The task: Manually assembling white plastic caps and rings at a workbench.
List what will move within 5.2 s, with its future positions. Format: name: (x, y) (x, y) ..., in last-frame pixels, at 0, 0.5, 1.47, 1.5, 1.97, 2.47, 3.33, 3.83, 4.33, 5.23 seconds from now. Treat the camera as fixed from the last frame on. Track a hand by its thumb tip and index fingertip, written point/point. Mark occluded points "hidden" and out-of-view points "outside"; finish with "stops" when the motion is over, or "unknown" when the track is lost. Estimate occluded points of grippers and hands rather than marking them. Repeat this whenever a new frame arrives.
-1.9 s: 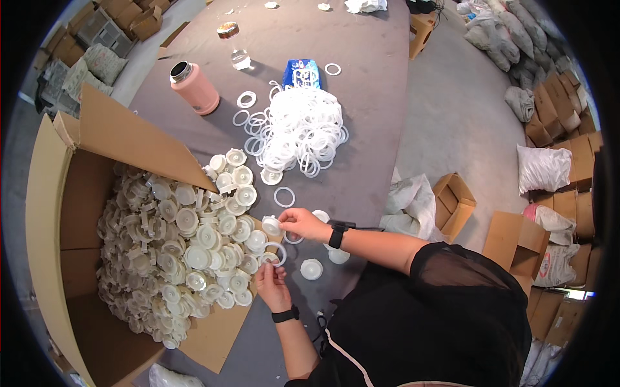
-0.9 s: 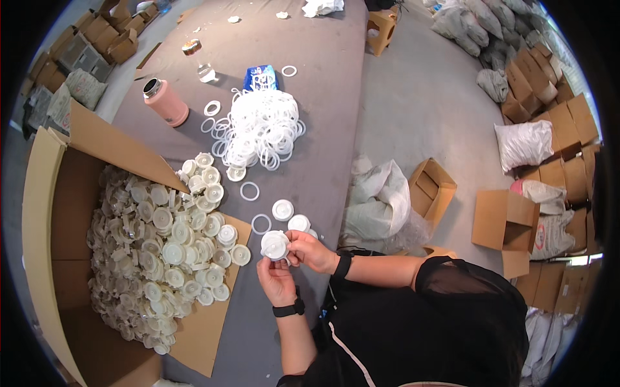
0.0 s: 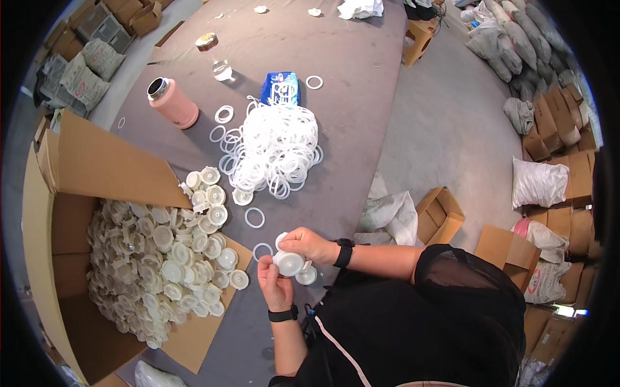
white plastic cap: (290, 263) (301, 239) (344, 217) stops
white plastic cap: (283, 240) (283, 240) (257, 229) (260, 230) (268, 241) (267, 246) (276, 265) (278, 265) hidden hidden
white plastic ring: (263, 253) (263, 253) (265, 258) (268, 261) (267, 247) (264, 249) (276, 266) hidden hidden hidden
white plastic cap: (242, 195) (242, 195) (242, 195) (242, 195) (242, 195) (242, 195) (242, 195) (242, 195) (249, 201) (260, 231)
white plastic ring: (254, 218) (254, 218) (254, 218) (254, 218) (254, 218) (254, 218) (254, 218) (254, 218) (254, 218) (253, 237)
left hand: (268, 261)/(269, 262) (272, 263)/(268, 259) (263, 262)/(256, 257) (263, 261)/(257, 257) (257, 257)/(258, 253) (256, 260)/(258, 257) (257, 261)/(260, 259) (263, 258)/(264, 258) (262, 233)/(256, 224) (249, 249)/(248, 247)
right hand: (280, 244)/(283, 256) (294, 234)/(300, 229) (264, 225)/(265, 227) (268, 226)/(268, 228) (279, 241)/(277, 239) (278, 250)/(274, 246) (272, 250)/(277, 259) (275, 256)/(281, 257) (261, 210)/(258, 206) (274, 227)/(269, 228)

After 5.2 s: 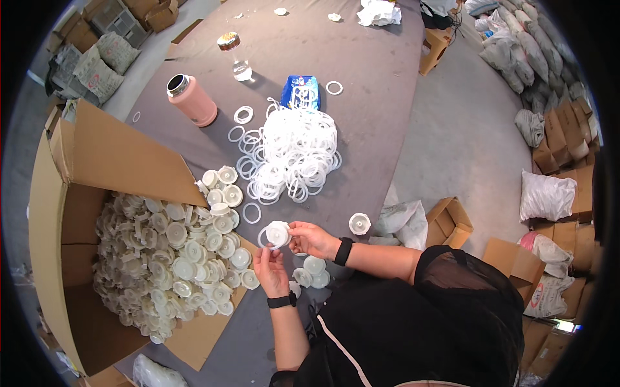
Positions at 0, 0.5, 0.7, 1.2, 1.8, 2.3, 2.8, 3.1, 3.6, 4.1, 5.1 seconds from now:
white plastic cap: (277, 233) (282, 239) (283, 243) (281, 244) (279, 250) (286, 267) (301, 244) (299, 245) hidden hidden hidden
white plastic ring: (269, 238) (280, 243) (278, 244) (273, 245) (279, 252) (286, 268) hidden hidden hidden hidden hidden
white plastic ring: (251, 213) (251, 213) (251, 213) (251, 213) (251, 213) (251, 213) (251, 213) (251, 213) (260, 229) (268, 244) (289, 244)
white plastic cap: hidden hidden hidden hidden hidden hidden hidden (237, 197) (279, 233) (313, 229) (289, 240)
left hand: (264, 250)/(263, 248) (287, 256)/(285, 254) (290, 259)/(289, 254) (274, 260)/(271, 257) (266, 260)/(273, 252) (265, 258)/(272, 257) (264, 228)/(257, 220) (245, 209)/(235, 192) (277, 239)/(271, 231) (263, 249)/(254, 243) (285, 257)/(282, 251)
right hand: (290, 229)/(285, 230) (291, 237)/(289, 239) (290, 245)/(290, 245) (288, 246)/(286, 246) (288, 242)/(284, 248) (283, 249)/(287, 264) (298, 255)/(312, 263) (308, 245)/(311, 246) (293, 236)/(291, 226) (316, 225)/(312, 227) (298, 238)/(295, 239)

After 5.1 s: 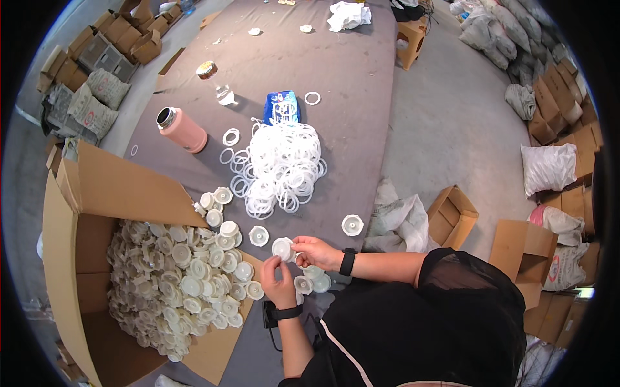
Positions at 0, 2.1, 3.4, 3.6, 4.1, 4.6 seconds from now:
white plastic ring: (282, 252) (294, 270) hidden hidden hidden hidden
white plastic cap: (283, 249) (294, 269) (294, 254) (297, 252) (297, 252) hidden
white plastic cap: (229, 229) (229, 229) (243, 233) (279, 227) (292, 229) (279, 236)
white plastic ring: hidden hidden hidden hidden (263, 218) (276, 238)
left hand: (281, 265)/(278, 260) (273, 259)/(281, 255) (243, 241)/(236, 234) (279, 239)/(274, 232) (256, 224)/(255, 225) (270, 251)/(271, 249)
right hand: (293, 246)/(291, 248) (291, 252)/(298, 266) (287, 251)/(286, 248) (282, 228)/(278, 232) (299, 225)/(294, 228) (290, 238)/(286, 238)

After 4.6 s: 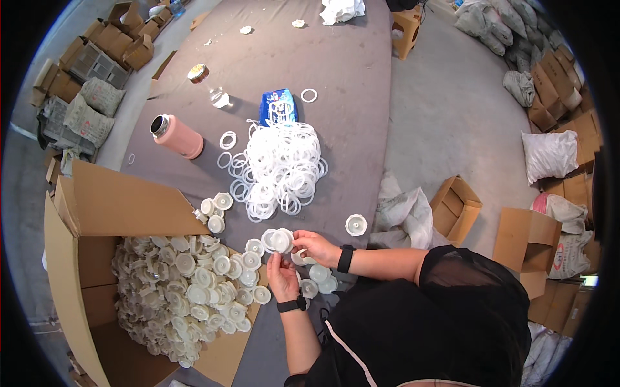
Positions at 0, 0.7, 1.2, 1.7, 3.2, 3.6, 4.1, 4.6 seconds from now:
white plastic cap: (269, 239) (269, 239) (269, 239) (269, 239) (297, 234) (294, 231) (289, 241) (289, 243)
white plastic cap: (282, 240) (287, 245) (291, 257) (297, 272) hidden hidden hidden hidden
white plastic ring: (279, 242) (284, 245) (289, 257) (295, 272) hidden hidden hidden hidden
white plastic ring: hidden hidden hidden hidden (258, 213) (265, 228) (287, 242) (287, 244)
left hand: (274, 255)/(275, 254) (280, 260)/(282, 258) (278, 262)/(283, 261) (275, 266)/(279, 265) (260, 217)/(258, 219) (262, 238)/(262, 237) (290, 256)/(287, 250) (283, 257)/(278, 256)
right hand: (293, 242)/(290, 242) (295, 248)/(294, 247) (297, 242)/(297, 254) (291, 254)/(296, 266) (300, 230)/(298, 234) (301, 227)/(299, 231) (298, 236)/(297, 239) (298, 245)/(296, 247)

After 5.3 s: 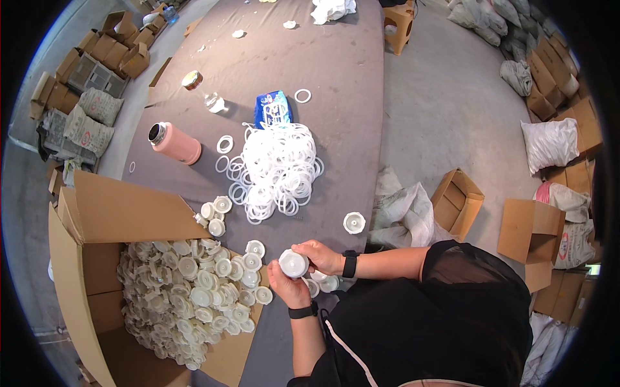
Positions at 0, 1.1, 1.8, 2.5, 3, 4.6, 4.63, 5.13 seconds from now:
white plastic cap: (293, 262) (301, 272) hidden hidden hidden hidden hidden hidden
white plastic ring: (293, 263) (302, 273) hidden hidden hidden hidden hidden hidden
white plastic cap: (251, 261) (251, 261) (275, 256) (295, 230) (276, 242) (272, 263) (271, 264) (289, 268)
white plastic ring: hidden hidden hidden (260, 223) (276, 248) (272, 266) (271, 267) (289, 270)
left hand: (273, 264)/(280, 261) (272, 264)/(274, 265) (261, 263)/(266, 259) (256, 228)/(252, 228) (266, 258)/(268, 256) (268, 278)/(267, 269) (267, 278)/(267, 269) (272, 279)/(277, 269)
right hand: (294, 246)/(298, 262) (291, 255)/(302, 266) (285, 252)/(284, 250) (301, 227)/(300, 230) (286, 244)/(282, 244) (283, 274)/(279, 271) (282, 273)/(278, 271) (295, 252)/(290, 267)

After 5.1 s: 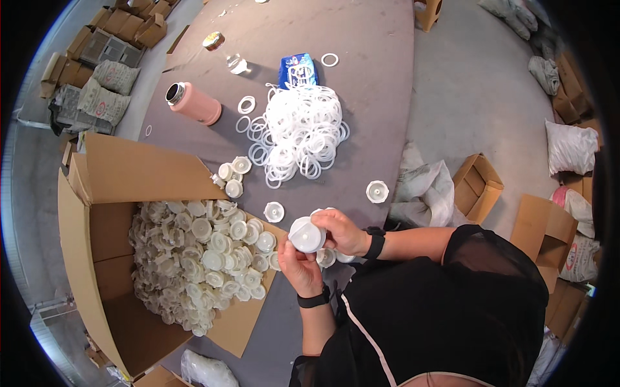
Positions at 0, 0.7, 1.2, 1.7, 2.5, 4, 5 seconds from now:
white plastic cap: (306, 234) (310, 252) (313, 253) hidden hidden hidden hidden
white plastic ring: (306, 236) (310, 254) (313, 254) hidden hidden hidden hidden
white plastic cap: (274, 212) (274, 212) (274, 212) (274, 212) hidden (311, 198) (287, 209)
white plastic ring: hidden hidden hidden hidden hidden (273, 203) (286, 210)
left hand: (287, 245)/(293, 235) (285, 244)/(295, 251) (291, 240)/(291, 241) (240, 175)/(216, 166) (262, 203)/(254, 195) (291, 200)/(290, 201) (274, 228)/(277, 229)
right hand: (314, 216)/(308, 233) (309, 231)/(314, 249) (304, 238)/(311, 250) (312, 246)/(316, 240) (313, 241)/(305, 229) (311, 194)/(309, 198) (308, 209)/(298, 208)

